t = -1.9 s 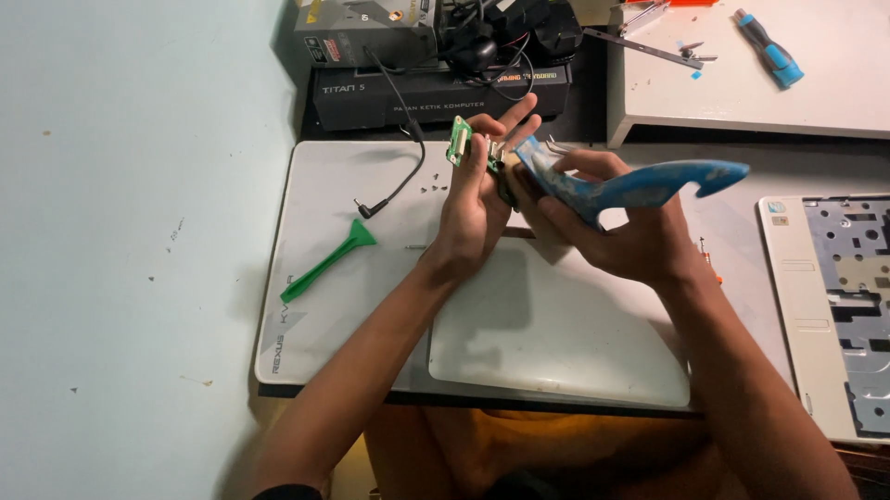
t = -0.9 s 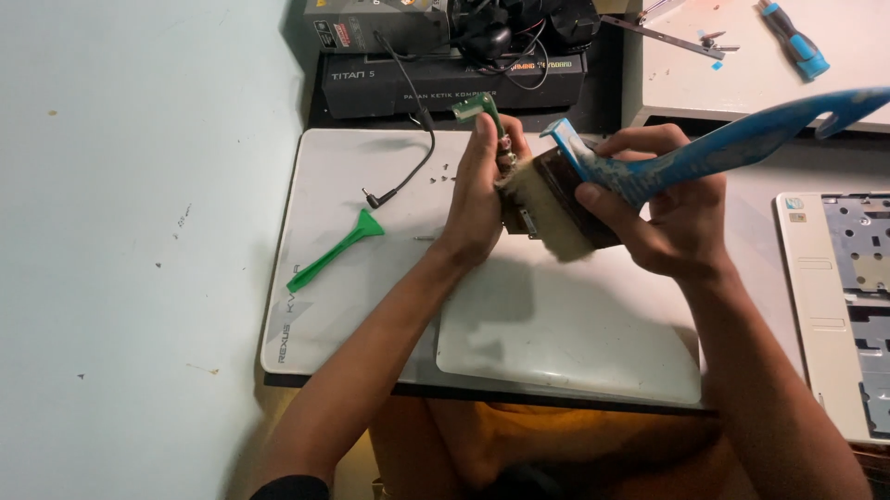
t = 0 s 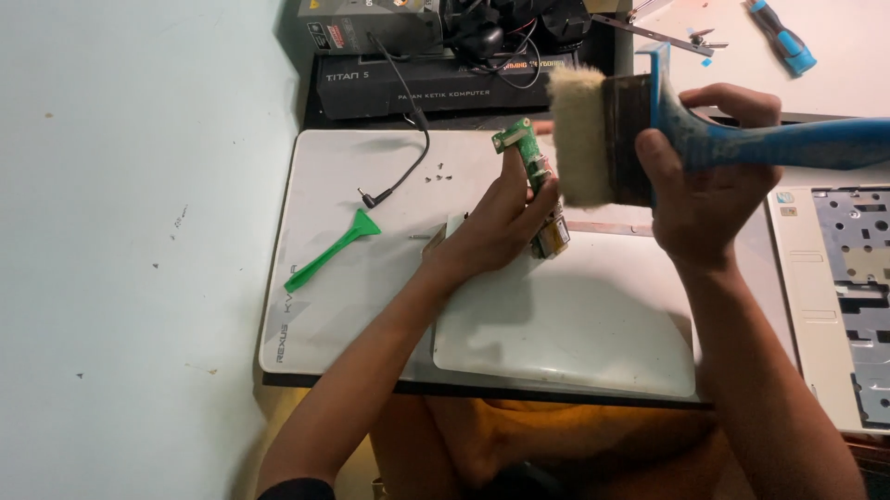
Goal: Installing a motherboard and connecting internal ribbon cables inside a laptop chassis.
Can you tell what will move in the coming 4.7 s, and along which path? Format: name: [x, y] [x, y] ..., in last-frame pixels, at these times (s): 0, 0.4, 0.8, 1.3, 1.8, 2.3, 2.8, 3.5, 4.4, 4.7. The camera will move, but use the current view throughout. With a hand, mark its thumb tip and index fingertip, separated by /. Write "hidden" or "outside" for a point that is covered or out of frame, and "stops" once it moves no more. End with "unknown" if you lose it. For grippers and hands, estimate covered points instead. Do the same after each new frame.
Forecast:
blue-handled paintbrush: [688, 142] [654, 148] [654, 150] [653, 147] [649, 160] [652, 152] [618, 155] [629, 172] [613, 167] [633, 155]
small green circuit board: [537, 183] [551, 205] [541, 206] [543, 200] [536, 221] [538, 210] [516, 203] [511, 178] [502, 161] [519, 181]
left hand: [557, 189]/[553, 130] [566, 209]/[575, 183] [558, 200]/[569, 185] [549, 203]/[570, 185] [549, 198]/[566, 191] [549, 202]/[566, 199] [536, 174]/[547, 156] [501, 138]/[513, 133] [452, 131]/[512, 97] [498, 141]/[534, 111]
right hand: [646, 142]/[689, 107] [596, 156]/[636, 114] [597, 155]/[632, 119] [597, 146]/[622, 117] [586, 162]/[614, 125] [598, 151]/[626, 120] [580, 157]/[609, 123] [573, 178]/[600, 139] [559, 178]/[572, 147] [584, 148]/[613, 117]

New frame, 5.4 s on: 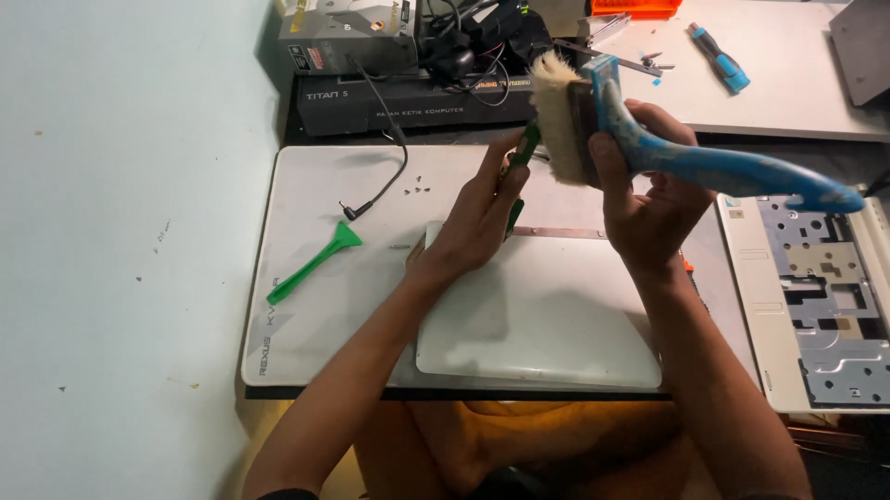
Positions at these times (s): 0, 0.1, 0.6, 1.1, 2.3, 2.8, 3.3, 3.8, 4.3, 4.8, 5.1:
blue-handled paintbrush: [654, 150] [613, 159] [594, 169] [549, 174] [614, 127] [632, 123] [659, 171] stops
small green circuit board: [521, 169] [506, 175] [502, 172] [478, 152] [460, 143] [421, 234] [415, 339] [425, 317] [341, 347] [502, 426] [501, 429]
white Acer laptop: [537, 306] [537, 306] [537, 306] [537, 306] [537, 306] [537, 306] [529, 303] [527, 293] [532, 293] [526, 279] [525, 231]
left hand: [520, 166]/[526, 128] [501, 151]/[513, 119] [494, 142]/[504, 103] [471, 144]/[474, 100] [473, 144]/[480, 111] [427, 243]/[438, 218] [474, 384]/[407, 332] [468, 371]/[409, 319] [408, 328]/[374, 349] [512, 398]/[492, 383] [502, 397]/[497, 384]
right hand: [589, 130]/[621, 101] [560, 153]/[586, 118] [542, 177]/[557, 144] [519, 179]/[538, 142] [595, 136]/[622, 129] [637, 113]/[678, 90] [527, 394]/[524, 277] [536, 364]/[536, 293] [549, 355]/[544, 298] [571, 325]/[547, 271] [578, 112]/[600, 118]

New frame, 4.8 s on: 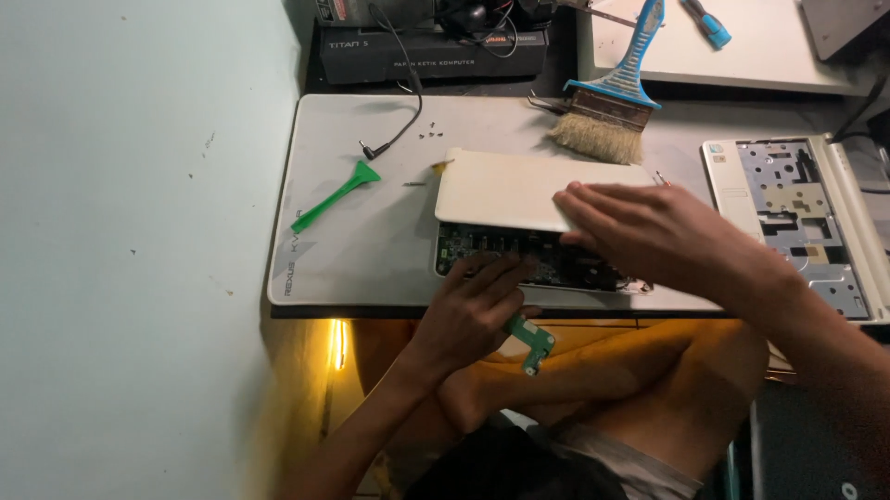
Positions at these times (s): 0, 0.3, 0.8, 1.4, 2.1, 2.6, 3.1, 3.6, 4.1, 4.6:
small green circuit board: [526, 337] [525, 340] [520, 314] [501, 211] [636, 140] [550, 152] [552, 230] [571, 208] [578, 214] [572, 208]
white Acer laptop: [545, 208] [545, 162] [541, 159] stops
short black internal cable: hidden [600, 273] [600, 273] [600, 273] [611, 268] [590, 258] [587, 257] [593, 257] [600, 259] [591, 264]
left hand: [534, 311]/[515, 300] [525, 313]/[520, 300] [529, 307]/[520, 295] [538, 215]/[545, 236] [622, 148]/[623, 146] [554, 142]/[585, 121] [544, 239]/[552, 236] [575, 219]/[589, 204] [568, 232]/[592, 240] [560, 230]/[578, 241]
right hand: [587, 246]/[564, 199] [592, 51]/[610, 59] unknown

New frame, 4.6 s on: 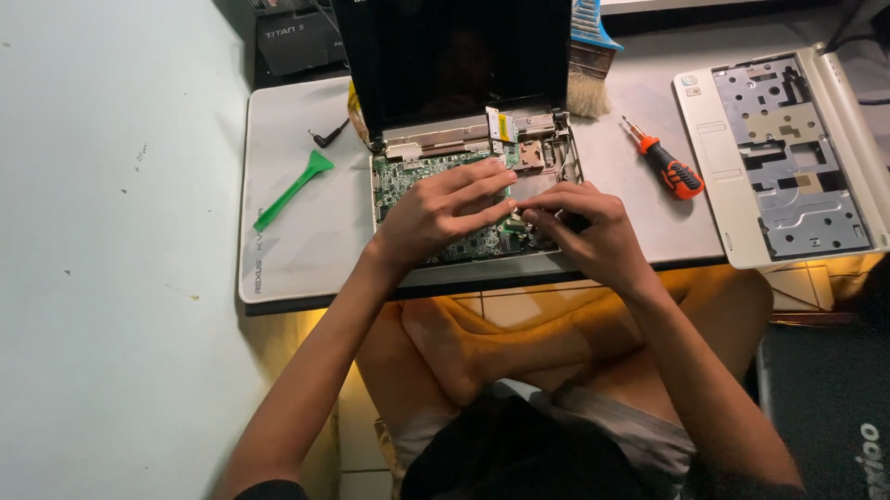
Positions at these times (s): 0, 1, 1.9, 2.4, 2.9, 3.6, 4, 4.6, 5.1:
small green circuit board: [506, 167] [515, 170] [522, 161] [521, 158] [521, 164] [517, 161] [508, 158] [525, 168] [548, 168]
left hand: [498, 191]/[518, 200] [508, 200]/[509, 200] [514, 201]/[507, 202] [515, 204]/[509, 202] [513, 205]/[507, 201] [513, 200]/[504, 200] [513, 193]/[513, 192] [546, 204]/[570, 205] [546, 202]/[591, 204]
right hand: [528, 215]/[520, 205] [526, 216]/[518, 209] [532, 220]/[525, 211] [526, 215]/[523, 208] [521, 222]/[522, 213] [514, 231]/[518, 216] [510, 237]/[523, 202] [560, 143]/[549, 136] [549, 153]/[545, 126]

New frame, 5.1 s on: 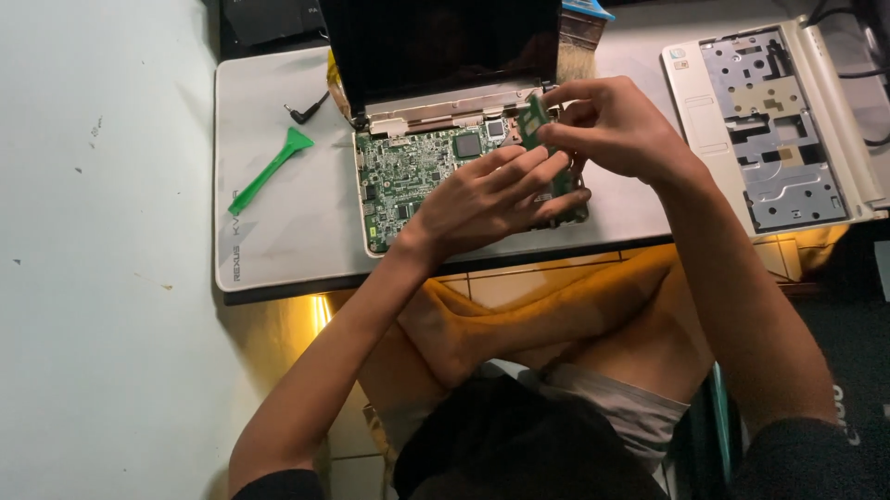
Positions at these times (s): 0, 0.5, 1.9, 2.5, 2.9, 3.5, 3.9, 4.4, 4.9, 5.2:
small green circuit board: [545, 150] [562, 156] [555, 163] [560, 159] [557, 164] [564, 167] stops
orange and black screwdriver: [663, 138] [663, 138] [663, 138] [663, 138] [663, 138] [649, 141] [642, 142] [614, 123] [603, 89] [581, 101]
left hand: [542, 185]/[590, 186] [540, 208]/[536, 199] [542, 239]/[554, 192] [545, 234]/[553, 177] [543, 231]/[540, 190] [539, 227]/[544, 215] [562, 251]/[549, 172] [568, 250]/[545, 142] [559, 241]/[547, 144] [554, 221]/[528, 126]
right hand: [546, 134]/[541, 106] [567, 141]/[572, 116] [577, 191]/[573, 172] [583, 195]/[578, 155] [556, 190]/[542, 145] [573, 172]/[570, 124] [624, 174]/[640, 133] [625, 140]/[623, 103] [574, 105]/[581, 96] [547, 128]/[565, 112]

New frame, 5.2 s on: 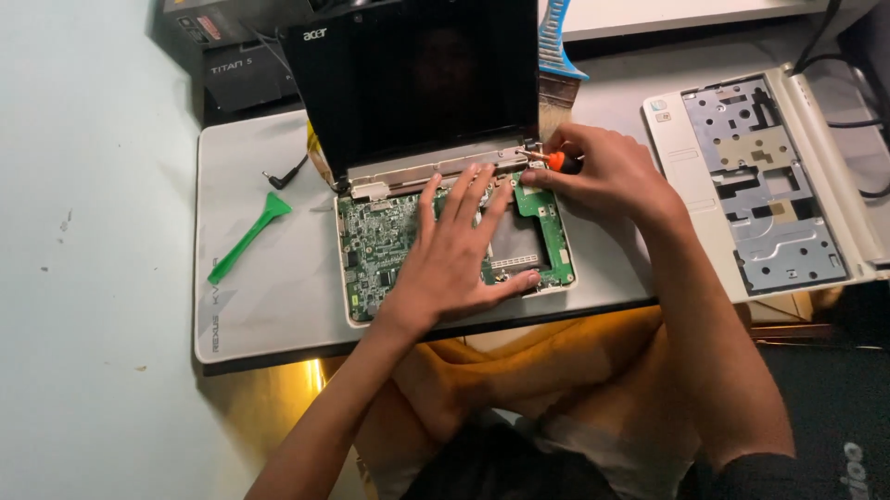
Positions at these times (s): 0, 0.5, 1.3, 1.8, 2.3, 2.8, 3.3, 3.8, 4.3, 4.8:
orange and black screwdriver: [563, 162] [560, 159] [571, 170] [575, 186] [636, 191] [618, 175] [622, 188] [559, 210] [557, 217] [552, 221]
left hand: [542, 281]/[512, 184] [539, 273]/[512, 184] [546, 269]/[520, 187] [545, 267]/[517, 191] [541, 274]/[520, 183] [542, 279]/[530, 193] [529, 247]/[517, 180] [509, 215]/[505, 187] [503, 210]/[501, 197] [495, 212]/[497, 203]
right hand: [532, 182]/[549, 162] [537, 181]/[552, 163] [551, 188]/[561, 152] [565, 200]/[568, 162] [629, 202]/[625, 170] [606, 189]/[595, 157] [605, 197]/[594, 168] [559, 212]/[541, 198] [558, 218]/[539, 201] [555, 221]/[538, 203]

